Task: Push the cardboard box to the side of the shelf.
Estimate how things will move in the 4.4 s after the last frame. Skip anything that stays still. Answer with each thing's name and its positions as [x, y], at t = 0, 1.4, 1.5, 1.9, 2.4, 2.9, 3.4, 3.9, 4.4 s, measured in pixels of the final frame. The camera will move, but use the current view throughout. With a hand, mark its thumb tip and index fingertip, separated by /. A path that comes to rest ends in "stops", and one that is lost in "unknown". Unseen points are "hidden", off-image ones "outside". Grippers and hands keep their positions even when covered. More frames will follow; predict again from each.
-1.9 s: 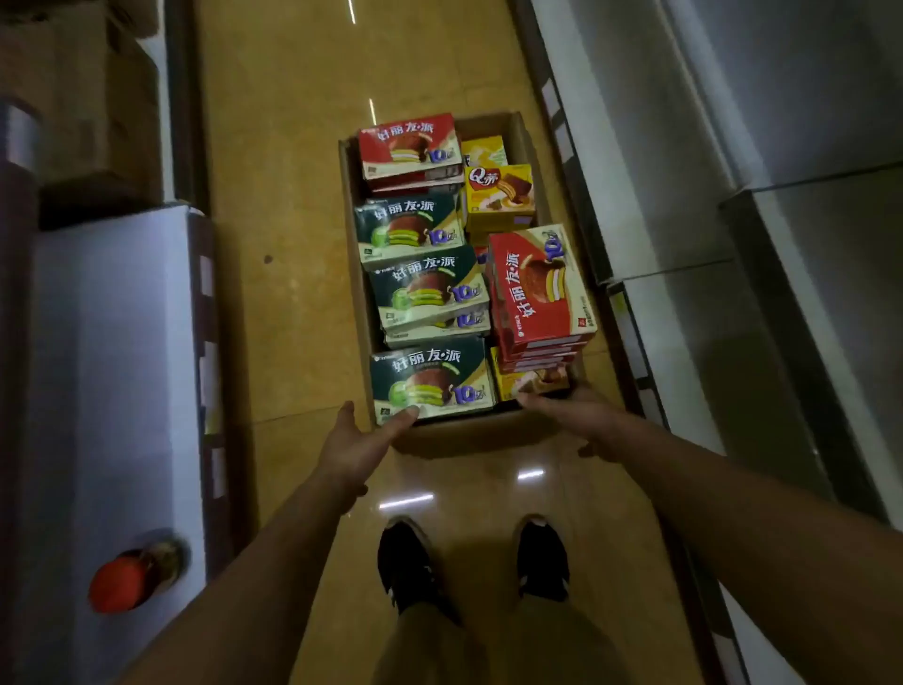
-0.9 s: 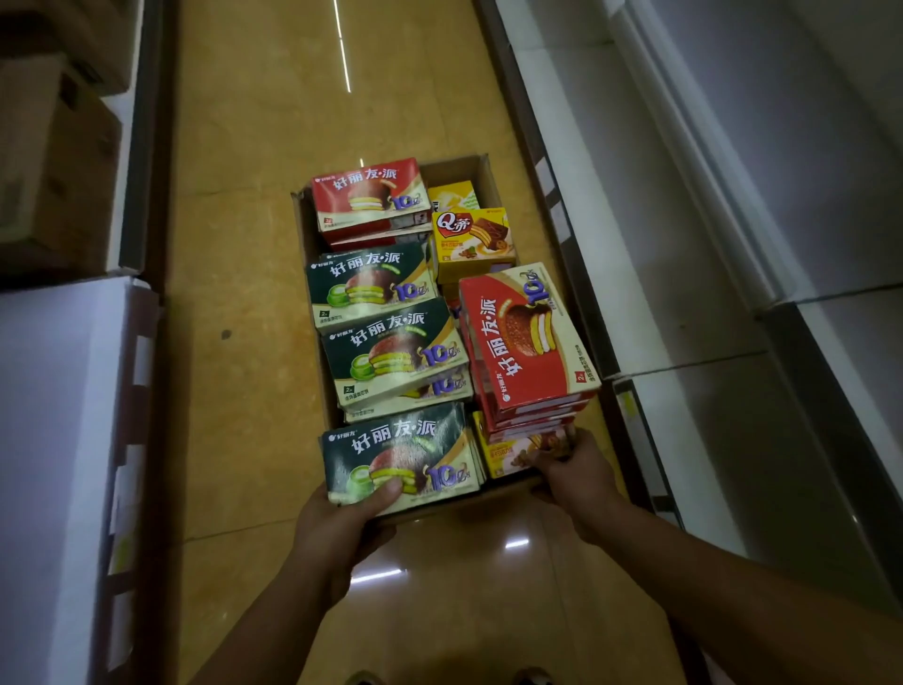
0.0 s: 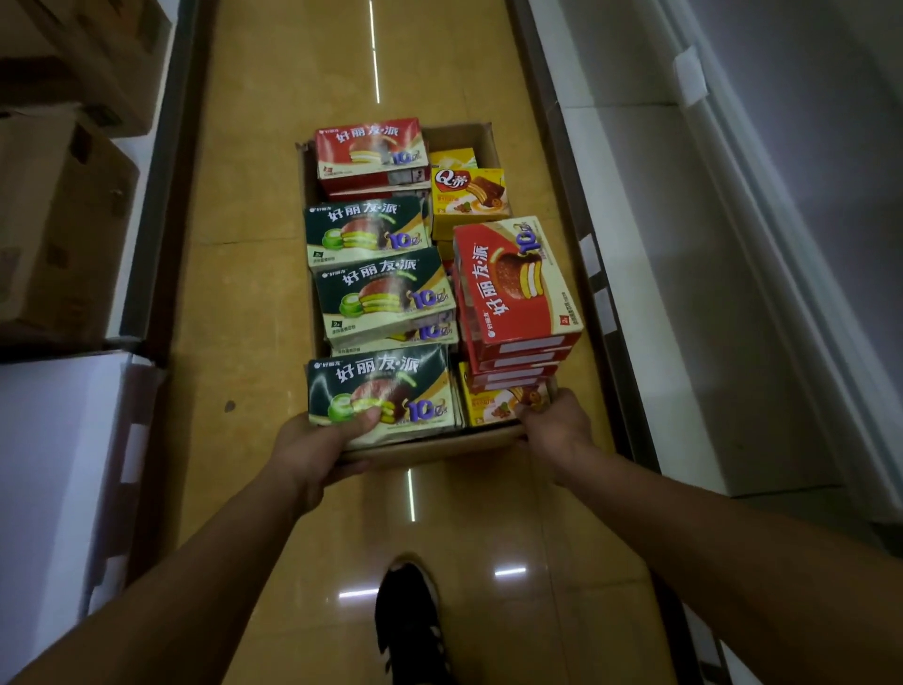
open cardboard box of snacks: [423, 297] outside outside outside outside outside outside outside outside
left hand: [380, 415]/[362, 415] [356, 92]/[347, 113] [356, 79]/[346, 101] [352, 26]/[345, 53] outside outside outside outside outside
right hand: [519, 404]/[534, 395] [464, 122]/[480, 124] [463, 111]/[477, 112] [453, 63]/[467, 64] outside/[452, 2] outside outside outside outside

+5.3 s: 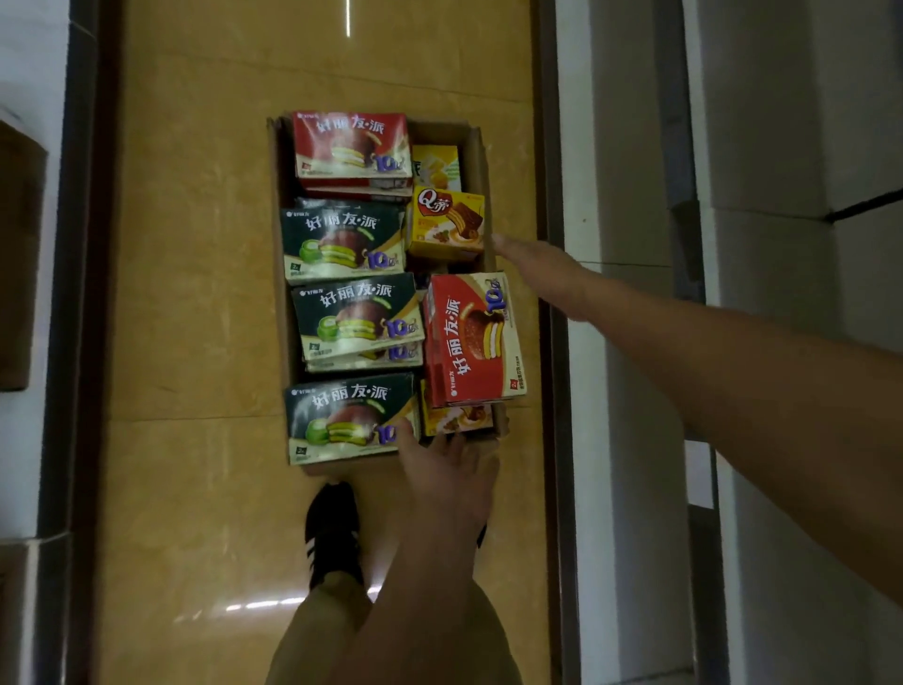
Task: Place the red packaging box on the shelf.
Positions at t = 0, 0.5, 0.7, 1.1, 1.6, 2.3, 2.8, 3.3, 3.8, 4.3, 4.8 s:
stack of red Choco Pie boxes: [474, 339] [475, 336] [474, 338] [471, 342] [470, 346] [507, 269] outside hidden hidden hidden hidden
left hand: [411, 411]/[452, 423] [418, 372]/[465, 369] [423, 368]/[468, 363] [428, 364]/[468, 359] [428, 360]/[466, 361] [480, 246]/[509, 273] outside unknown
right hand: [488, 236]/[485, 260] [417, 250]/[442, 254] [414, 265]/[444, 274] [420, 271]/[445, 297] [414, 277]/[448, 295] [489, 133]/[503, 196] outside unknown

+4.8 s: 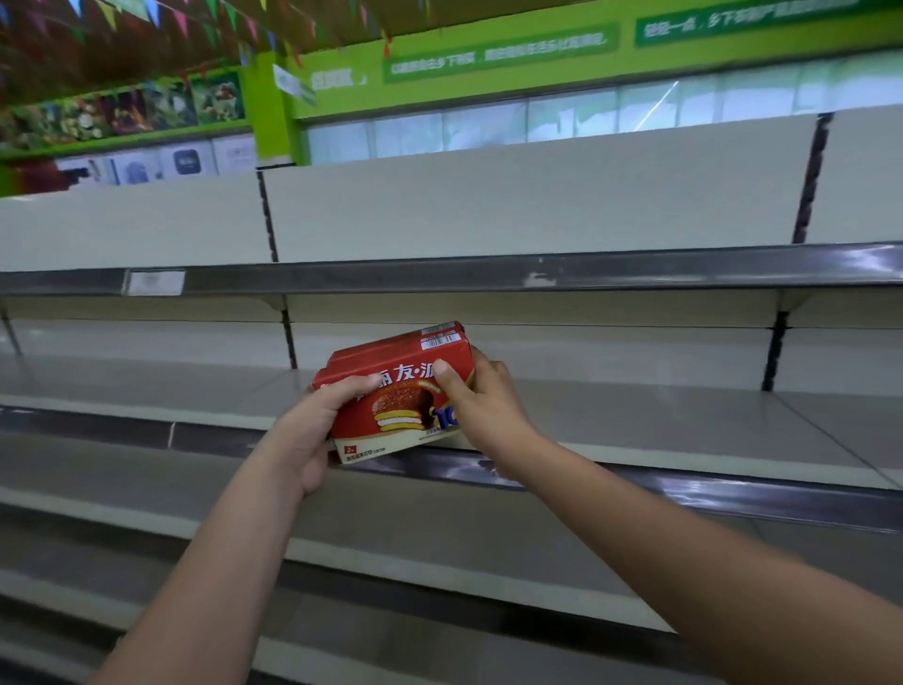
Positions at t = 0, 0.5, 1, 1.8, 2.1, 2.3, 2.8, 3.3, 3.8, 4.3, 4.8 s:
stack of red Choco Pie boxes: [397, 395] [520, 366] [590, 378] [597, 372] [596, 372] [596, 370] [594, 368] [591, 371] [579, 402] hidden hidden
left hand: [389, 381]/[377, 378] [506, 353]/[497, 353] [580, 368]/[566, 364] [590, 370]/[570, 354] [587, 372]/[564, 349] [586, 372]/[565, 347] [581, 370]/[549, 343] [531, 372]/[495, 350] [353, 484]/[360, 483] outside outside
right hand: [437, 360]/[444, 352] [541, 349]/[549, 344] [608, 369]/[614, 368] [612, 371]/[622, 358] [615, 369]/[627, 350] [616, 370]/[629, 350] [612, 372]/[631, 359] [591, 370]/[622, 334] [416, 485]/[418, 454] outside/[197, 668] outside

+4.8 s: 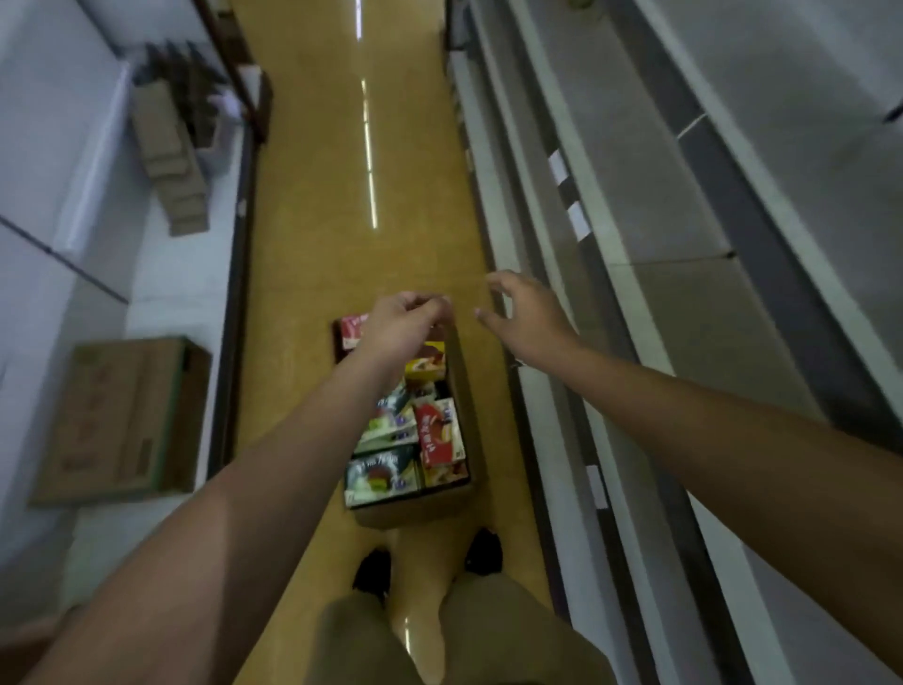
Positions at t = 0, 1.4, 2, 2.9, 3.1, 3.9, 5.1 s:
single red Choco Pie box: [439, 432] [440, 431] [443, 439] [457, 421] [464, 418] [471, 429] [475, 341]
yellow Q cake box: hidden hidden hidden [437, 459] [445, 457] [451, 467] [439, 322]
left hand: [446, 302]/[450, 306] [439, 440]/[446, 450] [445, 449]/[447, 463] [458, 481]/[447, 473] [461, 479]/[442, 446] [452, 466]/[442, 447] [437, 348]/[435, 314]
right hand: [474, 311]/[486, 282] [425, 430]/[426, 398] [429, 437]/[431, 412] [449, 404]/[446, 396] [456, 398]/[453, 394] [465, 406]/[458, 399] [488, 312]/[484, 297]

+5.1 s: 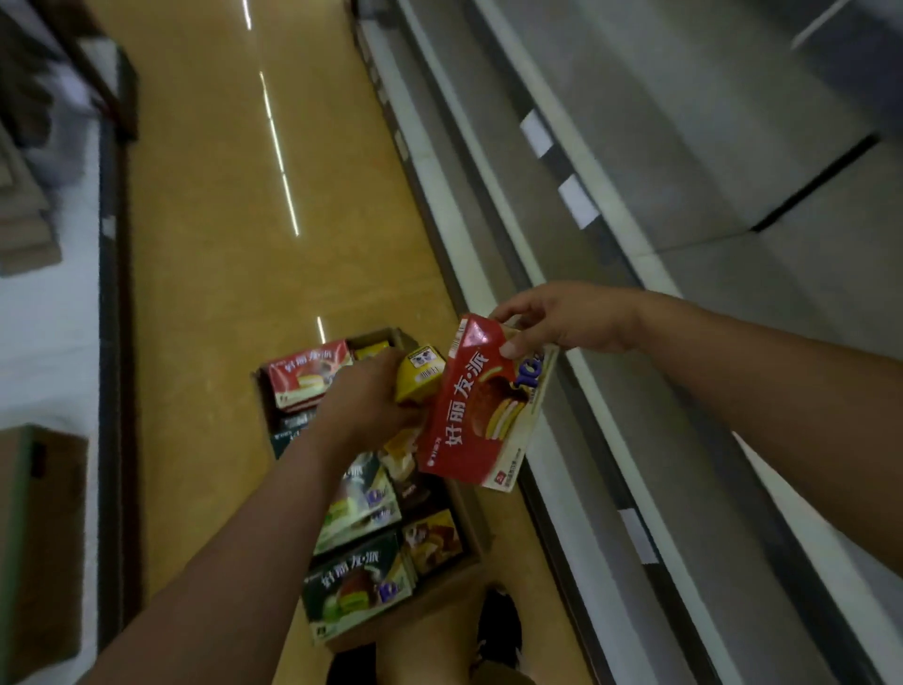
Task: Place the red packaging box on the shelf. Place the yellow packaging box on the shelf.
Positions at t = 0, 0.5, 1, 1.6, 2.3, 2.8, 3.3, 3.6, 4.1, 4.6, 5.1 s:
single red Choco Pie box: [487, 404] [704, 303] hidden hidden hidden hidden hidden hidden hidden hidden hidden
yellow Q cake box: [420, 376] [525, 185] hidden hidden hidden hidden hidden hidden hidden hidden hidden
left hand: [425, 417]/[412, 363] [555, 228]/[532, 100] unknown
right hand: [504, 358]/[487, 332] [830, 193]/[767, 150] unknown

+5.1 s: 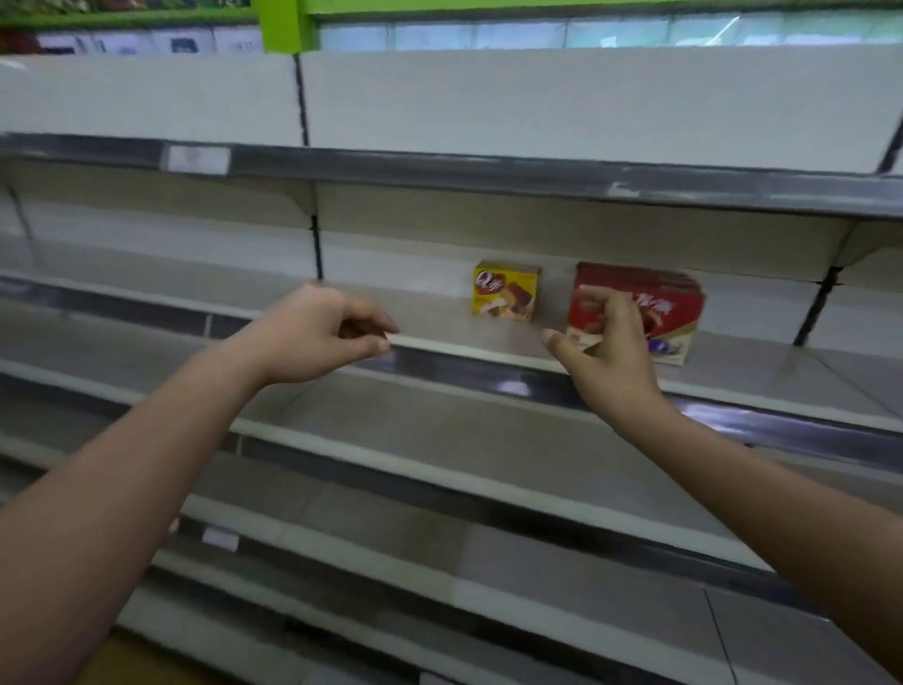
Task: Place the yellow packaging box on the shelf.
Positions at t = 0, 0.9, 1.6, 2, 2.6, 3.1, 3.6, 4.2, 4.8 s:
yellow Q hazelnut cake box: hidden outside outside outside outside outside outside outside [89, 639]
left hand: [385, 347]/[397, 334] outside outside outside outside outside outside outside outside/[35, 608]
right hand: [545, 332]/[576, 296] [169, 684]/[181, 629] outside outside outside outside outside outside [147, 652]/[62, 592]

